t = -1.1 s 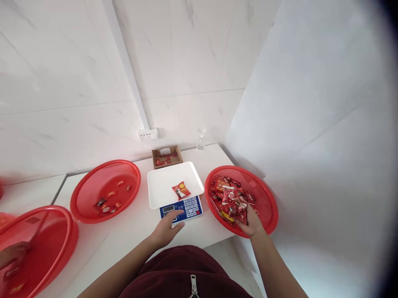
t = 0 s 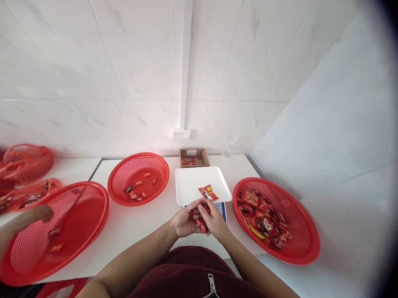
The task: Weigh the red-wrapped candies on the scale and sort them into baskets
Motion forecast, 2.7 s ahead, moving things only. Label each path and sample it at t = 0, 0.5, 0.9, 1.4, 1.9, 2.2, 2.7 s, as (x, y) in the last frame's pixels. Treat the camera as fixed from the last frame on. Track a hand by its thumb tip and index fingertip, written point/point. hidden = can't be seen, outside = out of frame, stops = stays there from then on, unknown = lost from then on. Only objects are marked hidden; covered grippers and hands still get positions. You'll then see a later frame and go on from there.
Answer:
red and yellow snack packet: (208, 193) (208, 193) (208, 193) (208, 193) (197, 183) stops
handful of red-wrapped candies: (200, 219) (210, 210) (211, 214) (188, 215) (188, 216) (191, 215) (192, 220)
dark red candy packet: hidden hidden (218, 201) (213, 196) (209, 181) stops
small red and white candy: hidden hidden hidden hidden hidden (195, 207) (214, 191)
left hand: (199, 201)/(207, 207) (205, 203)/(207, 196) (215, 212)/(209, 202) (192, 212)/(189, 205) (192, 213)/(188, 205) (196, 211)/(189, 205) (196, 209)/(190, 203)
right hand: (198, 205)/(197, 203) (218, 188)/(214, 191) (219, 192)/(216, 191) (212, 192)/(211, 185) (200, 189)/(198, 181) (199, 206)/(197, 213) (213, 191)/(214, 193)

